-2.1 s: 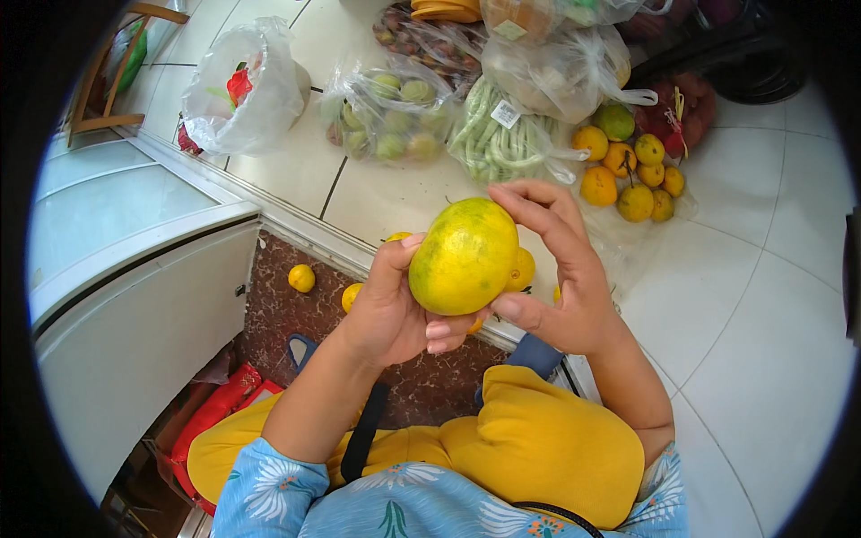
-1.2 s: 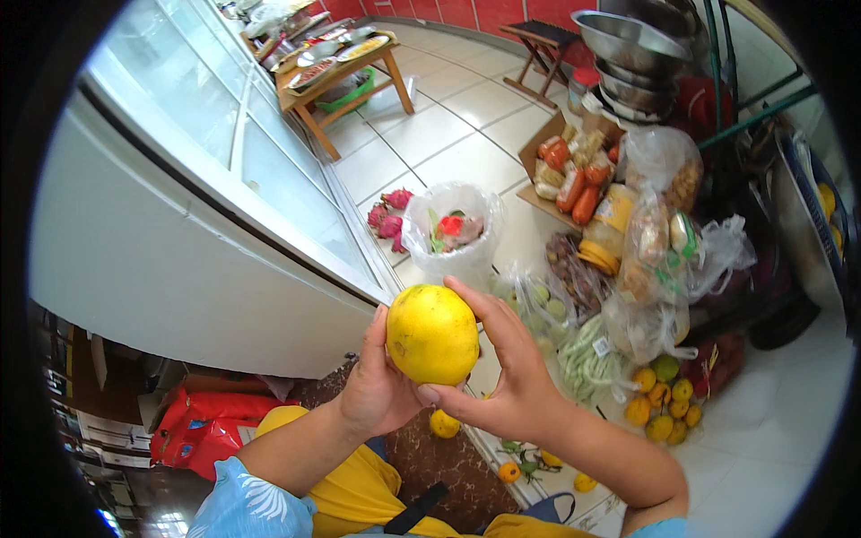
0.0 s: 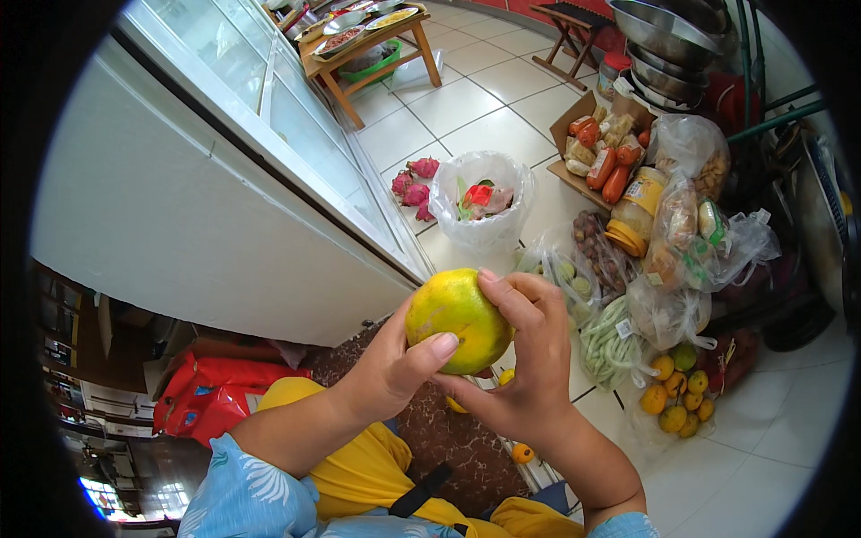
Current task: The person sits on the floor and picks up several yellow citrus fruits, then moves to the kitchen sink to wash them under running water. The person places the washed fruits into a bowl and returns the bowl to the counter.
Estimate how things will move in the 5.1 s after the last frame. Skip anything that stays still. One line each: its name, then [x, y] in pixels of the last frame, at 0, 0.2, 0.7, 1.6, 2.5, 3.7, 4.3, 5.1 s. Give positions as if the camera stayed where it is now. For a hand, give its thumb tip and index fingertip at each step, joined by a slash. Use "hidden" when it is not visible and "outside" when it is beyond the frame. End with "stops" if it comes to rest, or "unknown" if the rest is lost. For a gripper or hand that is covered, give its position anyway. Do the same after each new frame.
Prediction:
green-yellow citrus fruit: [459, 321] [460, 320] [473, 333] [473, 325] [632, 409] [662, 446] stops
large yellow citrus fruit: [572, 430] [572, 430] [572, 430] [572, 430] [572, 430] [571, 427] [620, 401] [644, 428]
left hand: [453, 336]/[476, 286] [460, 341]/[472, 290] [450, 337]/[484, 301] [444, 322]/[488, 321] [475, 425]/[486, 393] [461, 407]/[473, 378] [505, 425]/[525, 398] [478, 428]/[498, 402]
right hand: [447, 367]/[488, 275] [448, 365]/[486, 274] [446, 383]/[500, 263] [447, 378]/[500, 255] [615, 422]/[638, 399] [558, 443]/[569, 415] [638, 401]/[575, 372] [631, 437]/[660, 419]

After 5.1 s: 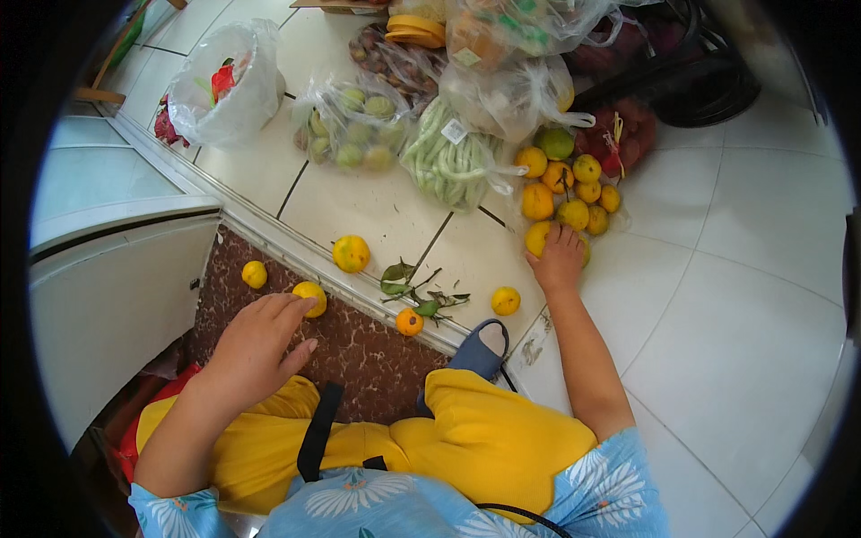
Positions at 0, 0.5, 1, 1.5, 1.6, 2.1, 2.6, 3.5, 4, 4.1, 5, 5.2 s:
yellow citrus with green patches: [351, 253] [351, 253] [360, 254] [308, 261] [278, 274] [241, 263] [240, 278] [216, 306] [204, 274] [192, 271] [198, 283] [198, 284]
small orange citrus with dark spot: [409, 321] [409, 321] [409, 321] [409, 321] [409, 321] [409, 321] [406, 312] [246, 312] [228, 287] [219, 281] [232, 293] [231, 294]
medium yellow citrus fruit: [504, 301] [504, 301] [504, 301] [504, 301] [504, 301] [504, 301] [504, 301] [503, 303] [350, 258] [319, 261] [341, 232] [324, 240]
left hand: [308, 348]/[311, 304] [298, 331]/[293, 297] [249, 308]/[238, 286] [295, 308]/[273, 231] [287, 297]/[264, 226] [222, 271]/[232, 219] [222, 274]/[251, 255] [172, 269]/[242, 259] [162, 245]/[223, 240] [151, 243]/[210, 238] [152, 255]/[224, 236] [155, 254]/[220, 244]
right hand: [531, 253]/[557, 224] [410, 264]/[381, 242] [356, 251]/[337, 243] [329, 214]/[278, 274] [302, 230]/[257, 303] [273, 271]/[274, 319] [414, 333]/[410, 314] [488, 297]/[504, 273] [371, 287]/[351, 220] [350, 311]/[324, 206] [395, 177]/[306, 279] [389, 183]/[294, 286]

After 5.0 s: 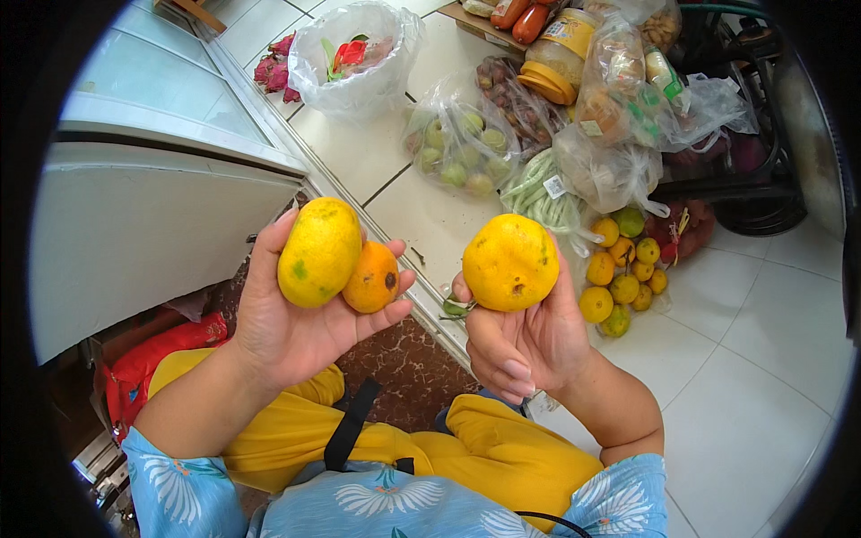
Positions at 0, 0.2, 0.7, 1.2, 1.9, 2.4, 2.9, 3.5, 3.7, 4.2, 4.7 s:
yellow citrus with green patches: [320, 252] [322, 252] [238, 218] [128, 226] [150, 184] [156, 182] [170, 190] [196, 202] [237, 204] [244, 219] [252, 235]
small orange citrus with dark spot: [371, 277] [372, 279] [306, 237] [195, 238] [197, 187] [215, 188] [235, 203] [256, 221] [285, 228] hidden hidden
medium yellow citrus fruit: [511, 262] [504, 265] [269, 285] [119, 264] [113, 213] [139, 202] [159, 234] [183, 272] [227, 279] [278, 327] hidden
yellow citrus with stem: [374, 295] [374, 295] [374, 295] [369, 291] [383, 279] [412, 255] [406, 290] [406, 270] [439, 208] [286, 251] [252, 307]
small yellow citrus fruit: [323, 250] [323, 250] [323, 250] [323, 250] [347, 227] [387, 192] [371, 219] [387, 184] [463, 151] hidden hidden
left hand: [280, 203]/[368, 217] [284, 204]/[365, 223] [237, 203]/[288, 193] [144, 215]/[166, 191] [155, 178]/[184, 151] [155, 178]/[189, 155] [169, 184]/[205, 165] [189, 193]/[234, 180] [220, 189]/[270, 195] [289, 236]/[336, 231] [263, 258]/[296, 269]
right hand: [550, 228]/[458, 290] [548, 233]/[459, 295] [368, 281]/[342, 224] [368, 312]/[361, 290] [332, 268]/[327, 244] [437, 184]/[322, 181] [416, 229]/[326, 181] [431, 177]/[366, 158] [492, 147]/[454, 130] [267, 290]/[287, 189] [228, 364]/[266, 212]

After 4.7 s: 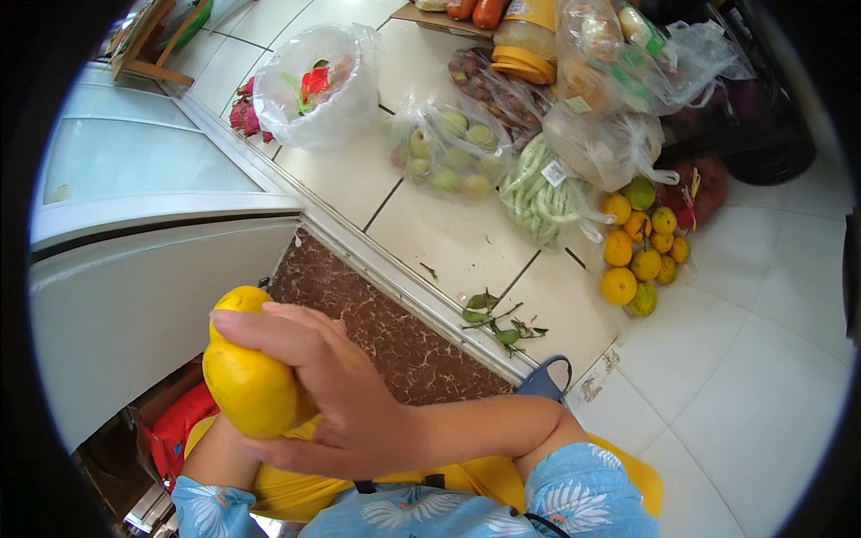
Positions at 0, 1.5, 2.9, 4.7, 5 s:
yellow citrus with green patches: [242, 307] [279, 286] [237, 399] [232, 386] [227, 377]
small orange citrus with dark spot: hidden [361, 312] [285, 411] [280, 400] [273, 383]
medium yellow citrus fruit: hidden [250, 360] [213, 437] [211, 433] [206, 424]
yellow citrus with stem: [252, 383] [304, 385] [231, 454] [222, 439] [213, 421]
small yellow citrus fruit: hidden [535, 381] [360, 151] hidden [339, 148]
bunch of green citrus leaves: [498, 321] [498, 321] [347, 106] [316, 99] [316, 99]
left hand: [259, 324]/[290, 332] [268, 249]/[311, 307] [216, 364]/[262, 432] [214, 360]/[250, 405] [210, 349]/[245, 394]
right hand: [241, 438]/[230, 310] [525, 360]/[547, 351] [376, 105]/[389, 114] [315, 95]/[323, 83] [335, 115]/[352, 129]

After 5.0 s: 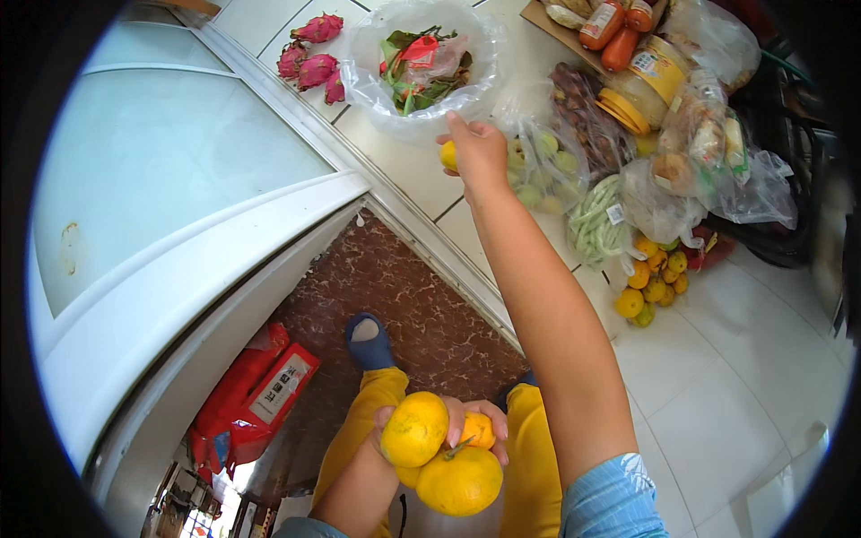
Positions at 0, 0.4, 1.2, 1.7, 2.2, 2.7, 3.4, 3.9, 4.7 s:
yellow citrus with green patches: [414, 429] [368, 428] [545, 510] [756, 479] hidden hidden hidden hidden hidden
small orange citrus with dark spot: [476, 430] [434, 423] [537, 445] [645, 451] hidden hidden hidden hidden hidden
medium yellow citrus fruit: [408, 475] [443, 510] outside [532, 535] outside hidden hidden hidden hidden
yellow citrus with stem: [460, 480] [408, 466] outside hidden hidden hidden hidden hidden hidden
small yellow citrus fruit: [449, 155] [408, 59] [713, 333] hidden hidden hidden hidden hidden hidden
small bin lined with white plastic bag: [422, 67] [386, 5] outside stops
left hand: [372, 400]/[445, 442] [331, 388]/[401, 440] outside/[583, 516] unknown
right hand: [447, 114]/[455, 128] [398, 28]/[437, 28] outside unknown

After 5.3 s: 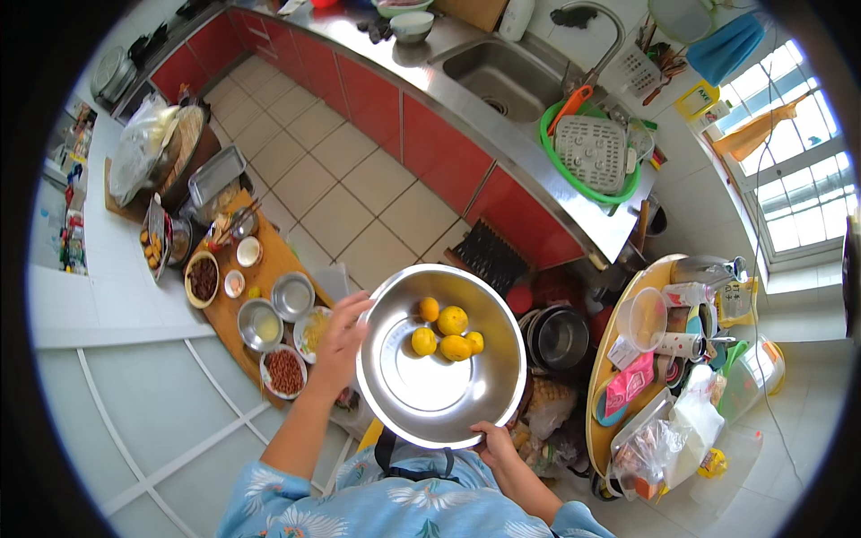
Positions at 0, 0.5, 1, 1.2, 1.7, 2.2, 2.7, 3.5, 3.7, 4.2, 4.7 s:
yellow citrus with green patches: [456, 348] [501, 262] [493, 124] [503, 104] [519, 105] [515, 88] [515, 88] [498, 76] [494, 81] [480, 87] [473, 87]
small orange citrus with dark spot: [429, 309] [474, 219] [468, 91] [491, 75] [511, 82] [508, 69] stops
medium yellow citrus fruit: [424, 342] [459, 220] [452, 90] [474, 71] [498, 76] stops
yellow citrus with stem: [452, 320] [495, 232] [485, 97] [501, 82] [521, 87] [520, 71] stops
small yellow citrus fruit: [475, 343] [517, 250] [506, 112] [517, 97] [532, 101] [530, 84] stops
large stainless steel bowl: [440, 355] [487, 253] [473, 100] [486, 77] [504, 78] stops
curved steel faucet: [605, 22] [605, 22] [605, 22] [605, 22] [605, 22] [605, 22] [594, 28] [595, 39] stops
left hand: [365, 324]/[375, 307] [291, 404]/[288, 407] [288, 339]/[291, 346] [240, 233]/[244, 235] [261, 194]/[263, 198] [305, 155]/[305, 161] [452, 40]/[455, 49] [496, 74]/[498, 83] [501, 73]/[501, 82] [484, 81]/[485, 92] [481, 82]/[481, 89]
right hand: [473, 425]/[471, 417] [526, 337]/[519, 335] [520, 175]/[515, 177] [510, 137]/[504, 145] [509, 123]/[505, 129] [543, 99]/[557, 99] [545, 81]/[553, 73] [508, 67]/[500, 73] [505, 79]/[491, 78] [491, 83]/[477, 84] [487, 80]/[474, 85]

